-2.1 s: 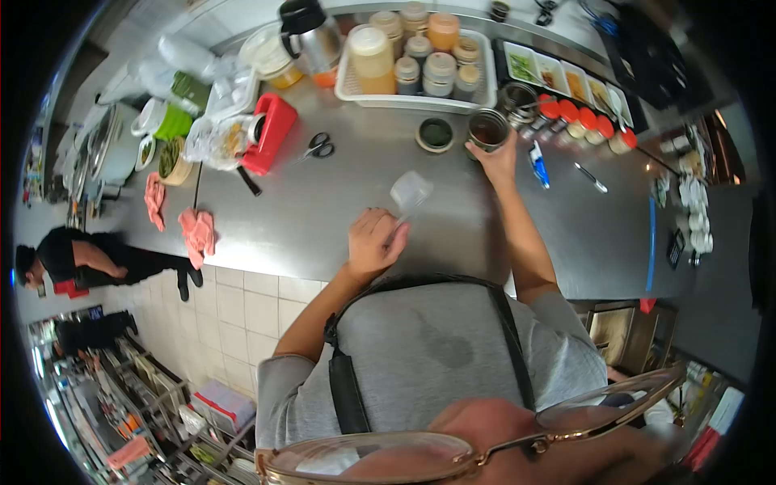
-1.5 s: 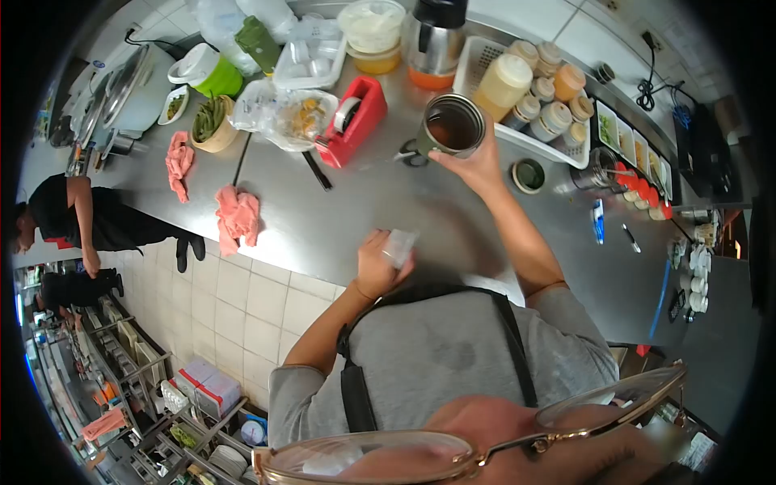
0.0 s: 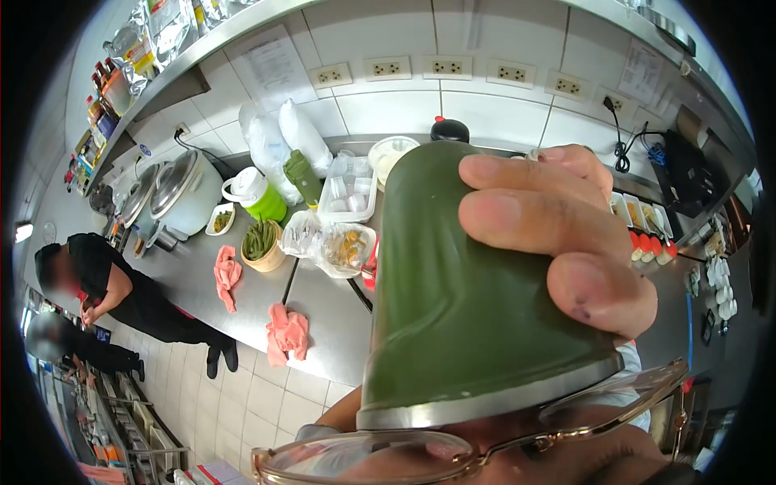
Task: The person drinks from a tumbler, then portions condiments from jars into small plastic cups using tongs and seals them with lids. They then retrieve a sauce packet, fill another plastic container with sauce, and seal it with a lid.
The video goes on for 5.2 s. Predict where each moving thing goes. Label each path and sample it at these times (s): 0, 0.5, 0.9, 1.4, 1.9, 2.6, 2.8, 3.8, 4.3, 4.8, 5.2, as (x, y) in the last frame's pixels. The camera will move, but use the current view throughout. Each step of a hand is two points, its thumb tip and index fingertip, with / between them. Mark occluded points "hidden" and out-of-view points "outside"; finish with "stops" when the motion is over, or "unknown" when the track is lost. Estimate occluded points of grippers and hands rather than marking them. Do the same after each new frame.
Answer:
green steel tumbler: (479, 291) (461, 270) (435, 235) stops
round green tumbler lid: (542, 272) (542, 272) (542, 272) (542, 272) (544, 269) (434, 216) stops
clear plastic cup with hinged lid: hidden hidden (429, 327) (399, 310) (435, 319) (410, 321) (421, 324) (610, 339) (612, 289) (662, 296) (658, 293)
clear plastic cup with hinged lid: hidden hidden (429, 327) (399, 310) (435, 319) (410, 321) (421, 324) (610, 339) (612, 289) (662, 296) (658, 293)
pink cleaning cloth: (287, 333) (287, 333) (287, 333) (287, 333) (287, 333) (287, 333) (287, 333) (581, 293) (581, 304) (619, 274) (621, 284)
blue and white correction pen: (612, 291) (612, 291) (612, 291) (612, 291) (612, 291) (612, 291) (612, 291) (612, 291) (614, 276) (647, 292) (668, 304)
black and white pen: (646, 292) (646, 292) (646, 292) (646, 292) (646, 292) (646, 292) (646, 292) (646, 292) (646, 292) (671, 323) (671, 316)
left hand: (437, 360)/(430, 350) (435, 352)/(423, 332) (412, 348)/(403, 348) (402, 331)/(394, 339) (414, 344)/(405, 345) (402, 346)/(389, 351) (402, 347)/(390, 348) (585, 301)/(588, 290) (593, 299)/(590, 290) (620, 283)/(623, 271) (623, 296)/(627, 283)
right hand: (472, 315)/(537, 267) (465, 260)/(465, 199) (420, 259)/(442, 215) (425, 253)/(454, 224) (536, 284)/(541, 260) (448, 221)/(453, 212) (419, 280)/(419, 256) (602, 350)/(608, 330) (608, 299)/(614, 278) (656, 301)/(666, 289) (651, 300)/(662, 283)

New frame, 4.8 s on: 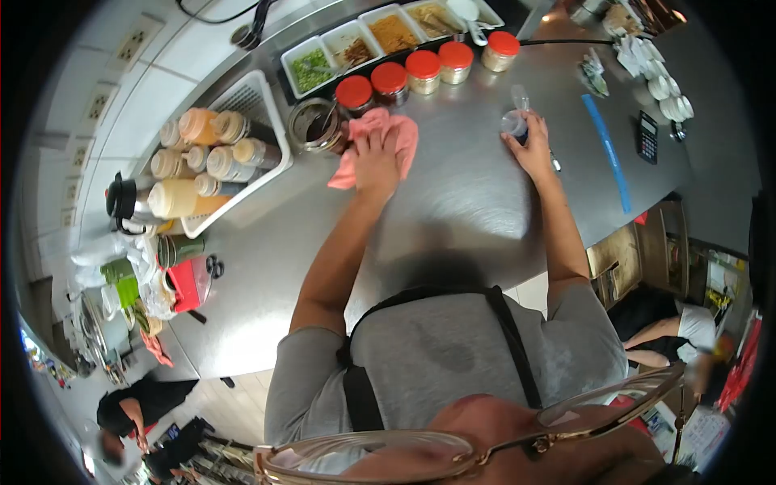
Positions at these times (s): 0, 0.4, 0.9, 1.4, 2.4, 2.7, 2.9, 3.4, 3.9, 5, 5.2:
clear plastic cup with hinged lid: (515, 125) (455, 154) (409, 234) (411, 230) (416, 218) (417, 227) (420, 228) (410, 231) (381, 220) (450, 186) (447, 188)
clear plastic cup with hinged lid: (515, 125) (454, 153) (404, 229) (406, 225) (413, 215) (415, 224) (416, 222) (405, 226) (379, 216) (442, 188) (440, 190)
pink cleaning cloth: (378, 145) (331, 195) stops
blue and white correction pen: (469, 134) (530, 131) stops
black and white pen: (554, 161) (547, 146) stops
left hand: (399, 150)/(394, 131) (364, 201)/(357, 181) (392, 249)/(388, 243) (390, 238)/(387, 235) (395, 252)/(400, 257) (397, 258)/(405, 257) (389, 242)/(378, 230) (390, 245)/(389, 240) (374, 239)/(370, 237) (438, 193)/(437, 195) (434, 191)/(435, 193)
right hand: (506, 135)/(519, 112) (442, 173)/(456, 135) (404, 251)/(397, 216) (404, 251)/(402, 214) (428, 241)/(414, 203) (423, 250)/(413, 204) (416, 252)/(409, 211) (405, 253)/(400, 221) (406, 253)/(410, 202) (625, 84)/(621, 56) (644, 77)/(642, 57)

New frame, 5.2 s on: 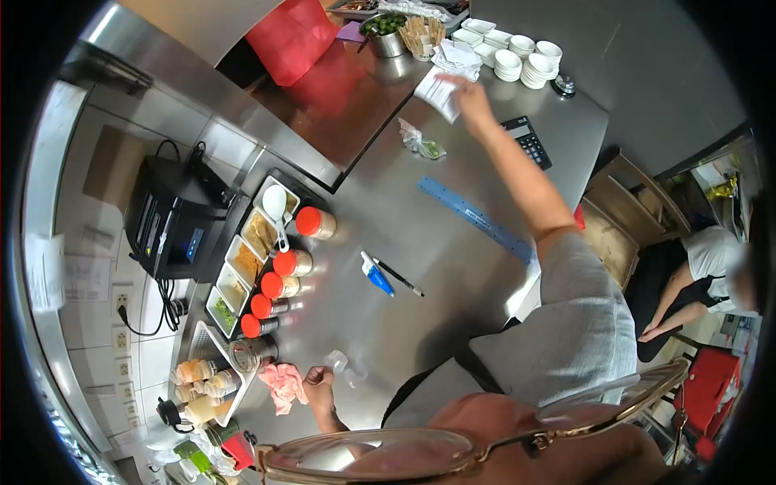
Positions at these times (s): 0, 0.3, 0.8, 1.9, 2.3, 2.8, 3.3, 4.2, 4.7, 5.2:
clear plastic cup with hinged lid: (337, 361) (331, 364) (313, 359) (349, 346) (366, 319) (358, 326) (356, 326) (347, 332) stops
clear plastic cup with hinged lid: (337, 361) (331, 364) (313, 359) (322, 367) (324, 372) (327, 379) stops
white paper order slip: (440, 93) (451, 29) (452, 67) stops
glass jar of pale pickled slices: (318, 223) (318, 223) (318, 223) (318, 223) (318, 223) (318, 223) (318, 224) (344, 280) (355, 287) (367, 295)
red jar lid: (308, 221) (308, 221) (308, 221) (308, 221) (308, 221) (308, 221) (309, 219) (339, 267) (346, 284) (354, 303)
left hand: (328, 369)/(328, 371) (323, 370)/(323, 371) (304, 366)/(305, 369) (318, 386)/(317, 387) (313, 372)/(306, 373) (270, 300)/(262, 294) (307, 259)/(310, 235) (333, 295)/(339, 278) (360, 309)/(350, 295) (342, 322)/(335, 313)
right hand: (455, 100)/(435, 80) (446, 34)/(456, 21) (455, 79)/(470, 58) (342, 367)/(326, 352) (365, 339)/(363, 329) (359, 346)/(347, 328) (356, 341)/(345, 321) (353, 323)/(349, 292) stops

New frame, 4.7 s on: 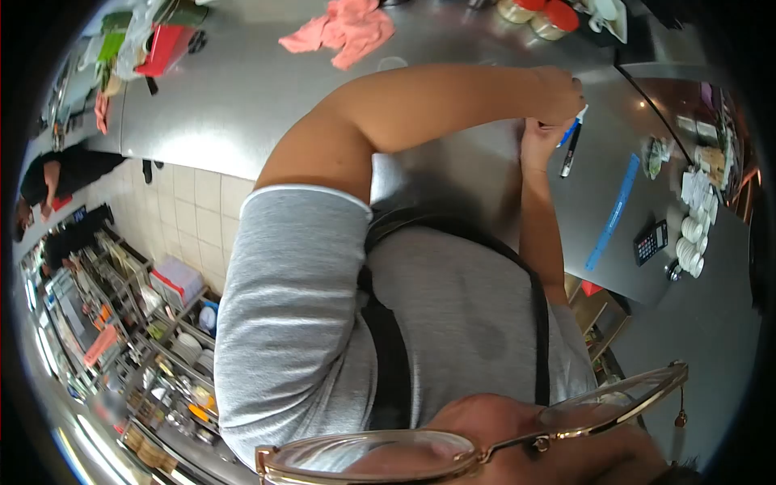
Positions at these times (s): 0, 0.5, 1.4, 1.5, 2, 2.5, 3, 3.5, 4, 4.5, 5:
glass jar of pale pickled slices: (552, 102) (549, 118) (540, 98) (540, 98) (540, 98) (540, 98) (540, 98) (540, 98) (541, 100) (550, 99) (551, 103)
red jar lid: (568, 98) (563, 115) (439, 132) stops
small steel tongs: hidden hidden hidden hidden hidden hidden hidden hidden hidden outside (561, 10)
left hand: (559, 123)/(567, 108) (545, 105)/(548, 93) (378, 191)/(379, 174) (336, 226)/(332, 224) (304, 220)/(314, 226) (274, 228)/(286, 240) (249, 235)/(253, 234) (462, 118)/(471, 104) outside outside (551, 21)/(543, 3)
right hand: (527, 104)/(560, 96) (519, 103)/(551, 94) (502, 176)/(546, 162) (488, 214)/(520, 191) (448, 272)/(453, 240) (446, 272)/(442, 244) (433, 255)/(420, 230) (539, 128)/(581, 125) (521, 111)/(562, 91) (526, 111)/(563, 92) (520, 112)/(556, 95)

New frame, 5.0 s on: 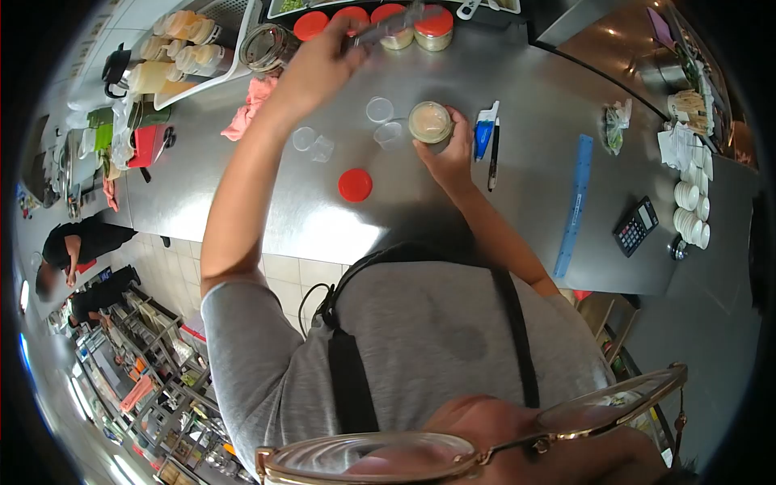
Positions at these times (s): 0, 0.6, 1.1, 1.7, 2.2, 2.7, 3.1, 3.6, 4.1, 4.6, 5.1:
clear plastic cup with hinged lid: (389, 136) (389, 136) (389, 136) (417, 161) (428, 198) (412, 214) (402, 216) (391, 217) (403, 218) (409, 228) (418, 256)
glass jar of pale pickled slices: (430, 124) (410, 185) (362, 206) (356, 214) stops
small steel tongs: (390, 27) (389, 181) (346, 199) (333, 206) (364, 192) (340, 195) (328, 195) (318, 221) (296, 214) (362, 198) (347, 209)
left hand: (367, 51)/(361, 35) (361, 189)/(372, 174) (346, 217)/(347, 192) (337, 225)/(332, 199) (365, 215)/(360, 195) (349, 215)/(335, 197) (338, 213)/(329, 196) (331, 242)/(322, 220) (312, 239)/(305, 214) (358, 215)/(359, 190) (351, 218)/(350, 206)
right hand: (417, 141)/(446, 109) (401, 192)/(430, 160) (396, 202)/(401, 164) (403, 173)/(410, 166) (407, 210)/(435, 186) (395, 225)/(427, 197) (390, 227)/(415, 192) (364, 228)/(409, 191) (379, 228)/(427, 199) (385, 234)/(433, 211) (398, 257)/(440, 244)

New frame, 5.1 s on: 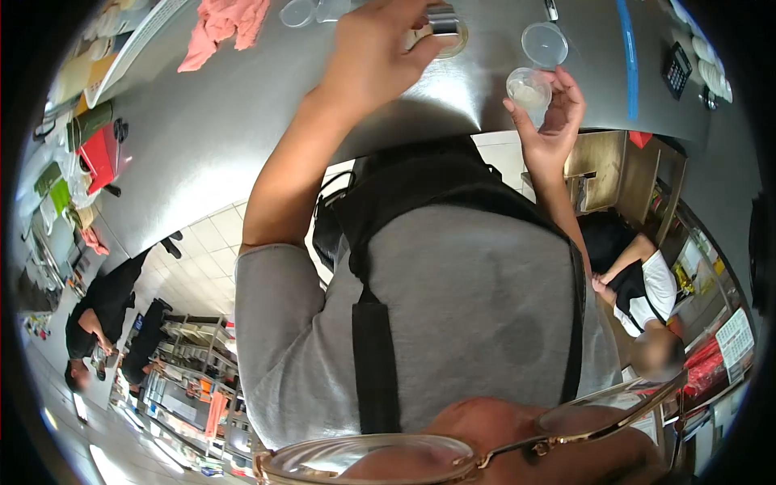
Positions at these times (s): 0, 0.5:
clear plastic cup with hinged lid: (529, 92) (502, 92)
small steel tongs: (441, 22) (471, 27)

